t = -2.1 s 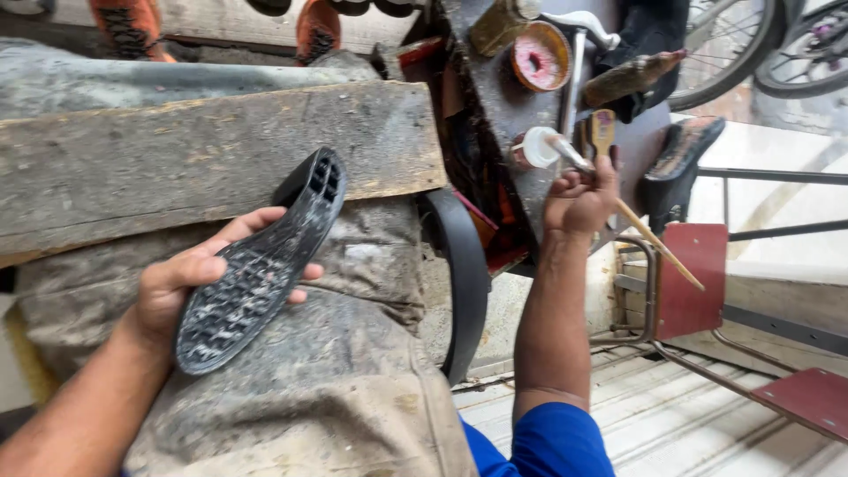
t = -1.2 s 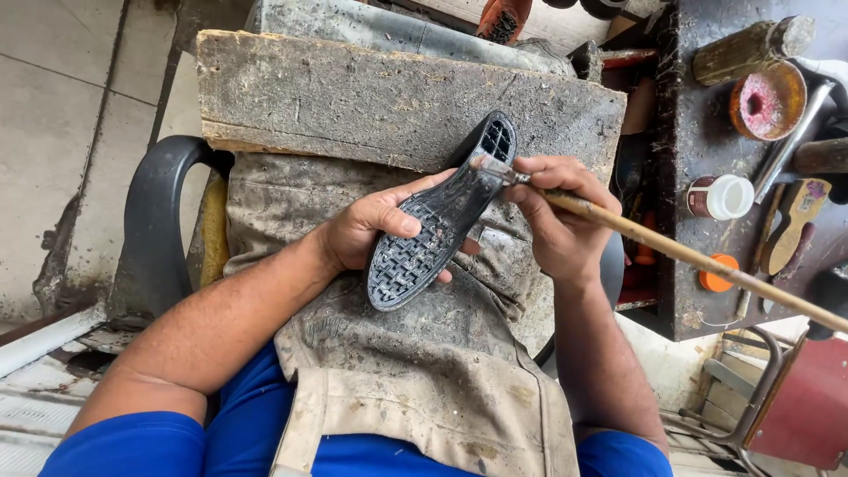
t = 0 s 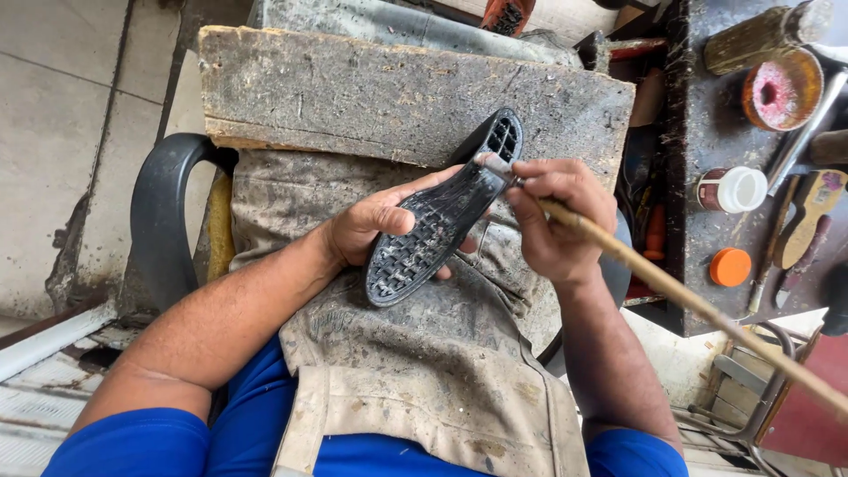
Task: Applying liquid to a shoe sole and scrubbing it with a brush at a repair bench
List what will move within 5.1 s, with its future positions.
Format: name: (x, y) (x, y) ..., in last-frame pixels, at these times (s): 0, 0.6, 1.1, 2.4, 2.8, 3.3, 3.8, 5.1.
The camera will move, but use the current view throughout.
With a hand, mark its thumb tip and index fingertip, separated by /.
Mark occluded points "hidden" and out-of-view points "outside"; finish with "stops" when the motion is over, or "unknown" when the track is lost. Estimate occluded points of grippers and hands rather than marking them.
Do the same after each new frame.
long wooden-handled brush: (669, 288) (690, 233) (701, 161) (658, 254) (676, 230) (718, 178) (716, 179) (546, 347)
left hand: (416, 220)/(478, 166) (404, 221)/(474, 166) (400, 215)/(476, 167) (396, 210)/(463, 167) (393, 210)/(465, 165) (395, 215)/(474, 162) (391, 214)/(472, 162) (401, 173)/(474, 148)
right hand: (513, 184)/(526, 192) (524, 153)/(539, 160) (540, 127)/(557, 124) (478, 210)/(495, 207) (509, 188)/(523, 194) (553, 143)/(574, 147) (551, 135)/(572, 140) (441, 235)/(444, 246)

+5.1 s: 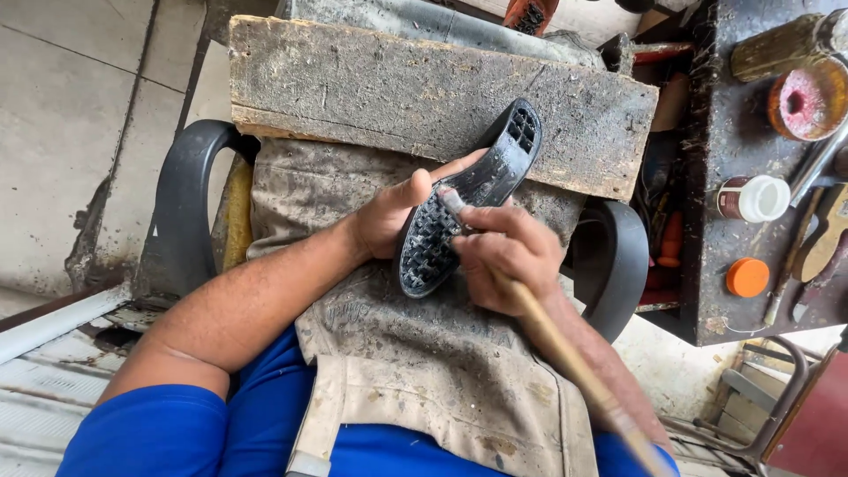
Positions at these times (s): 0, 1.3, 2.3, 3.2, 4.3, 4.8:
black rubber shoe sole: (470, 196) (548, 152) (528, 147) stops
long wooden-handled brush: (563, 347) outside (688, 294) (686, 296) (714, 294) (663, 292)
left hand: (426, 171)/(497, 150) (487, 97)/(558, 148) (465, 114)/(527, 151) (465, 118)/(523, 151) (452, 109)/(525, 148) (466, 106)/(506, 164)
right hand: (462, 234)/(465, 244) (833, 227)/outside (524, 187)/(554, 182) (529, 170)/(551, 175) (566, 150)/(581, 161) (490, 204)/(505, 211)

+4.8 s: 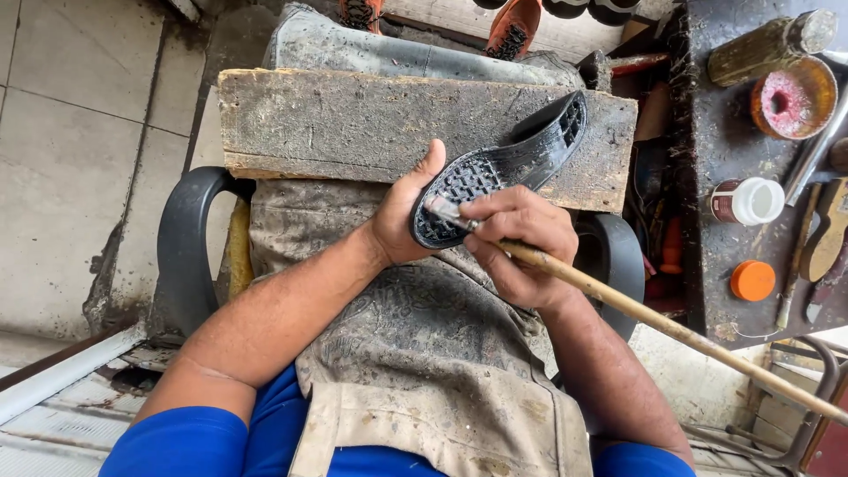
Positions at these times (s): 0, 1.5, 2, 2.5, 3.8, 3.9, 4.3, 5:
black rubber shoe sole: (504, 172) (489, 175) (493, 171) (491, 170) (453, 132) (454, 130) (480, 138) (473, 191)
long wooden-handled brush: (643, 313) (699, 286) (698, 292) (721, 222) outside outside outside (668, 293)
left hand: (442, 135)/(485, 189) (415, 138)/(491, 169) (419, 137)/(489, 166) (417, 141)/(488, 166) (430, 192)/(424, 83) (433, 191)/(421, 84) (456, 199)/(430, 96) (494, 253)/(478, 133)
right hand: (467, 232)/(482, 238) (525, 168)/(543, 179) (521, 177)/(531, 188) (538, 176)/(550, 181) (834, 234)/outside (833, 234)/outside outside/(835, 243) (483, 211)/(514, 206)

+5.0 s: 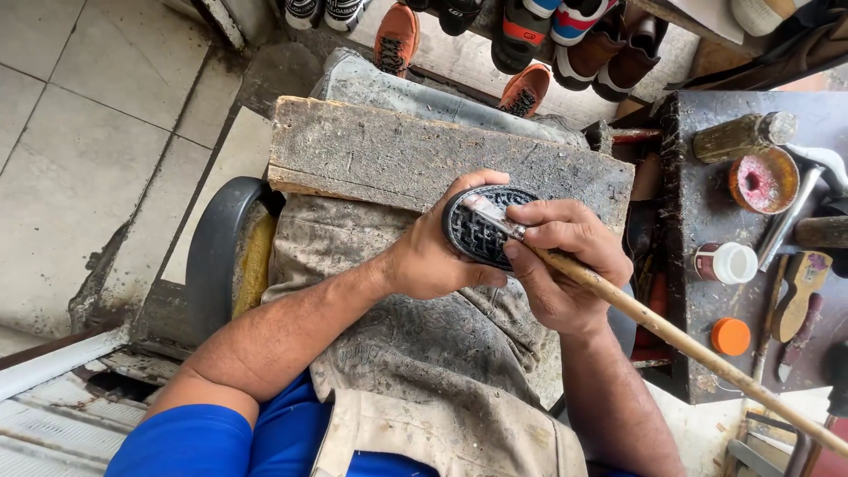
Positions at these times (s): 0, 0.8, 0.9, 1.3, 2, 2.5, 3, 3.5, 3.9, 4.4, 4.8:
black rubber shoe sole: (493, 228) (516, 289) (513, 288) (527, 293) (516, 282) (515, 272) (511, 271) (499, 266) (488, 270) (482, 275) (475, 268)
long wooden-handled brush: (662, 329) (710, 378) (736, 388) (760, 381) (795, 396) (838, 330) (824, 304) (818, 241) (751, 293) (763, 274) (693, 267)
left hand: (508, 284)/(502, 179) (493, 269)/(520, 247) (491, 246)/(523, 241) (506, 217)/(558, 221) (533, 147)/(600, 214) (520, 144)/(583, 188) (518, 145)/(578, 196) (509, 153)/(560, 207) (506, 159)/(562, 206) (500, 171)/(538, 224) (492, 166)/(515, 219)
right hand: (504, 245)/(532, 243) (555, 250)/(584, 255) (565, 247)/(595, 253) (590, 219)/(613, 234) (613, 225)/(636, 237) (626, 181)/(646, 199) (601, 167)/(625, 179) (593, 202)/(619, 209) (557, 246)/(565, 263) (562, 207)/(574, 218) (518, 250)/(537, 256)

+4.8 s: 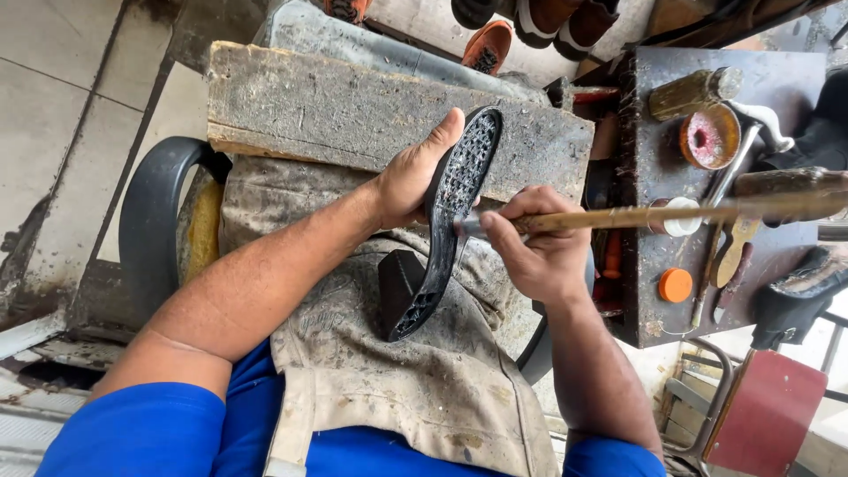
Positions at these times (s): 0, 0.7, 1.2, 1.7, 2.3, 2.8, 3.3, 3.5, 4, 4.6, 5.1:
black rubber shoe sole: (445, 225) (439, 232) (471, 232) (484, 233) (473, 229) (477, 247) stops
long wooden-handled brush: (656, 215) (662, 225) outside (836, 313) (791, 316) (671, 309) (671, 318) (678, 317) (660, 317) (653, 316) (660, 321)
left hand: (461, 117)/(485, 174) (450, 123)/(491, 175) (459, 202)/(506, 198) (483, 220)/(513, 210) (461, 226)/(511, 197) (468, 252)/(525, 194) (462, 264)/(524, 201) (463, 275)/(520, 199) (468, 275)/(525, 200) (476, 286)/(526, 199) (468, 287)/(519, 209)
right hand: (489, 205)/(508, 211) (485, 229)/(499, 233) (732, 243)/(742, 235) (743, 250)/(761, 250) (780, 280)/(755, 268) (518, 238)/(542, 233) (566, 197)/(582, 205) (582, 190)/(596, 199) (561, 200)/(574, 208) (572, 191)/(584, 199) (563, 201)/(579, 208)

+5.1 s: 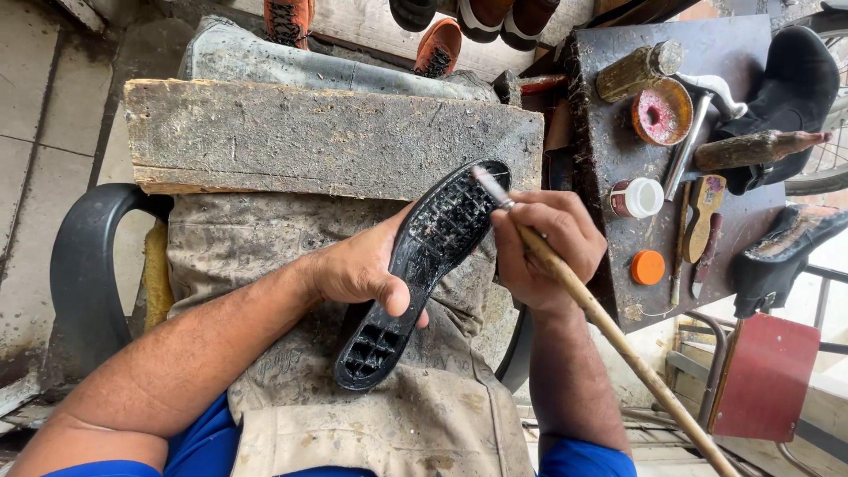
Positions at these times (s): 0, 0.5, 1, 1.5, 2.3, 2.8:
black rubber shoe sole: (419, 270) (416, 268) (413, 267) (401, 264) (411, 264) (411, 257)
long wooden-handled brush: (607, 325) (579, 327) (605, 316) (578, 321) (588, 322) (635, 255)
left hand: (401, 317)/(459, 219) (399, 303)/(456, 213) (397, 315)/(455, 206) (359, 277)/(453, 209) (390, 301)/(452, 209) (391, 300)/(449, 210)
right hand: (496, 209)/(514, 214) (478, 218)/(485, 227) (496, 198)/(516, 202) (450, 234)/(458, 238) (492, 202)/(504, 207) (474, 216)/(487, 223)

